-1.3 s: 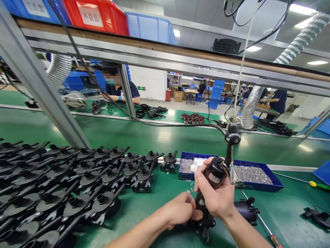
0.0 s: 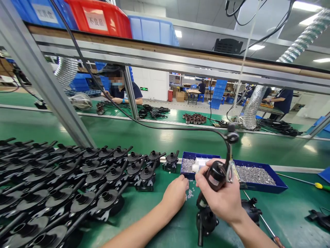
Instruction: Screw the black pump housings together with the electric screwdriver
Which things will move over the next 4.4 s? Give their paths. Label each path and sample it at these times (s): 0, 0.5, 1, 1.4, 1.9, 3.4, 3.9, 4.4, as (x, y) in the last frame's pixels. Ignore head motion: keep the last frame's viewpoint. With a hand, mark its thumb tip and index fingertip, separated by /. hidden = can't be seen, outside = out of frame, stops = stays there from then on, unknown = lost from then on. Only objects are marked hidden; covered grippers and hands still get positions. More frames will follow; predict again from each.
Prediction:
black electric screwdriver: (211, 183) (224, 186) (222, 186) (222, 186) (213, 188) (226, 190) (217, 189) (220, 187)
black pump housing: (207, 220) (207, 220) (210, 220) (210, 221) (209, 220) (216, 227) stops
right hand: (199, 174)/(206, 168) (210, 174)/(220, 167) (209, 175)/(217, 168) (210, 173)/(219, 166) (217, 186)/(203, 174) (215, 179)/(213, 174) (219, 182)/(207, 177) (205, 181)/(205, 172)

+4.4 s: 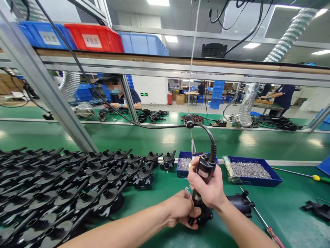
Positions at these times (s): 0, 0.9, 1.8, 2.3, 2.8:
black electric screwdriver: (203, 178) (215, 174) (210, 178) stops
black pump housing: (202, 215) (197, 210) stops
left hand: (207, 214)/(196, 207) (181, 184)/(188, 188) (186, 186)/(186, 193) (192, 194)/(197, 192) (200, 204)/(195, 208)
right hand: (189, 173)/(192, 166) (201, 167)/(203, 167) (196, 173)/(198, 170) stops

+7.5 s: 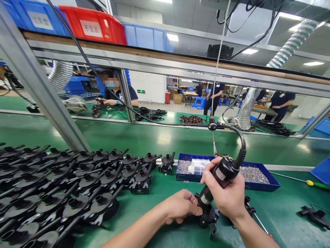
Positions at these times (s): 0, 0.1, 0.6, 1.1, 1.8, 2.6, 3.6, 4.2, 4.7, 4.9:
black electric screwdriver: (218, 180) (215, 180) (212, 179) (207, 180) (212, 180) (205, 184) (233, 180) (217, 173) (217, 173) (229, 180)
black pump housing: (207, 216) (208, 215) (208, 216) (208, 216) (209, 217) (200, 213) (198, 204) stops
left hand: (208, 217)/(194, 209) (209, 220)/(195, 209) (211, 220)/(195, 211) (211, 220)/(198, 213) (207, 219)/(201, 207) (212, 220)/(208, 192) (206, 214)/(196, 182) (206, 212)/(196, 184) (206, 213)/(197, 184) (206, 230)/(197, 181)
right hand: (204, 171)/(210, 166) (203, 170)/(209, 166) (199, 169)/(205, 165) (212, 178)/(202, 164) (197, 173)/(201, 168) (191, 181)/(195, 176) (219, 172)/(223, 168) (203, 168)/(207, 170) (206, 167)/(210, 168) (214, 179)/(218, 174)

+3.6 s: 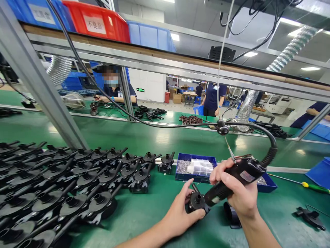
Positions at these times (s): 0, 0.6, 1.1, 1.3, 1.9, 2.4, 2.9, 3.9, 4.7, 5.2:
black electric screwdriver: (233, 180) (217, 173) (218, 173) (230, 181) (219, 186) (217, 185) (208, 185) (214, 175) (209, 176) (227, 180)
black pump housing: (197, 205) (196, 205) (196, 204) (196, 206) (196, 205) (196, 206) (200, 214) stops
left hand: (205, 214)/(196, 182) (205, 212)/(195, 184) (205, 213)/(196, 184) (205, 230)/(197, 182) (201, 227)/(200, 192) (201, 230)/(200, 187) (204, 232)/(202, 191) (207, 216)/(200, 193) (207, 217)/(200, 197) (206, 217)/(198, 196)
right hand: (220, 173)/(224, 169) (204, 169)/(207, 170) (207, 168)/(211, 168) (215, 179)/(219, 175) (203, 193)/(208, 189) (204, 185)/(207, 182) (193, 186)/(198, 184) (203, 171)/(206, 169) (196, 174)/(199, 174) (216, 174)/(220, 173)

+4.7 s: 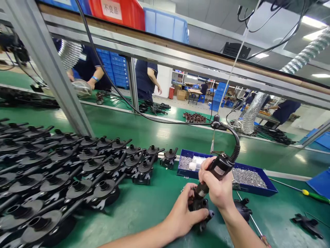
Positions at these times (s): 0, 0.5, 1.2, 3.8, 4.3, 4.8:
black electric screwdriver: (214, 174) (233, 180) (224, 179) hidden hidden (275, 192)
black pump housing: (200, 210) (203, 210) (207, 221) hidden hidden (260, 213)
black pump housing: (44, 226) (44, 226) hidden (28, 239) (187, 215) (202, 218)
left hand: (207, 214)/(201, 194) (206, 214)/(199, 192) (208, 215)/(198, 197) (28, 240)/(35, 234) (185, 228)/(184, 216) (179, 189)/(183, 191)
right hand: (201, 171)/(205, 171) (222, 173)/(226, 172) (212, 174)/(214, 174) unknown

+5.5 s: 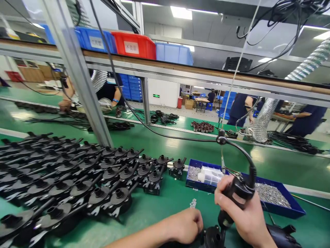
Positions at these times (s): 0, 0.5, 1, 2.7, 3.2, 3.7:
black electric screwdriver: (235, 201) (236, 206) (238, 211) (235, 207) (232, 201) (234, 198)
black pump housing: (212, 239) (214, 239) (216, 240) hidden (219, 244) (216, 240)

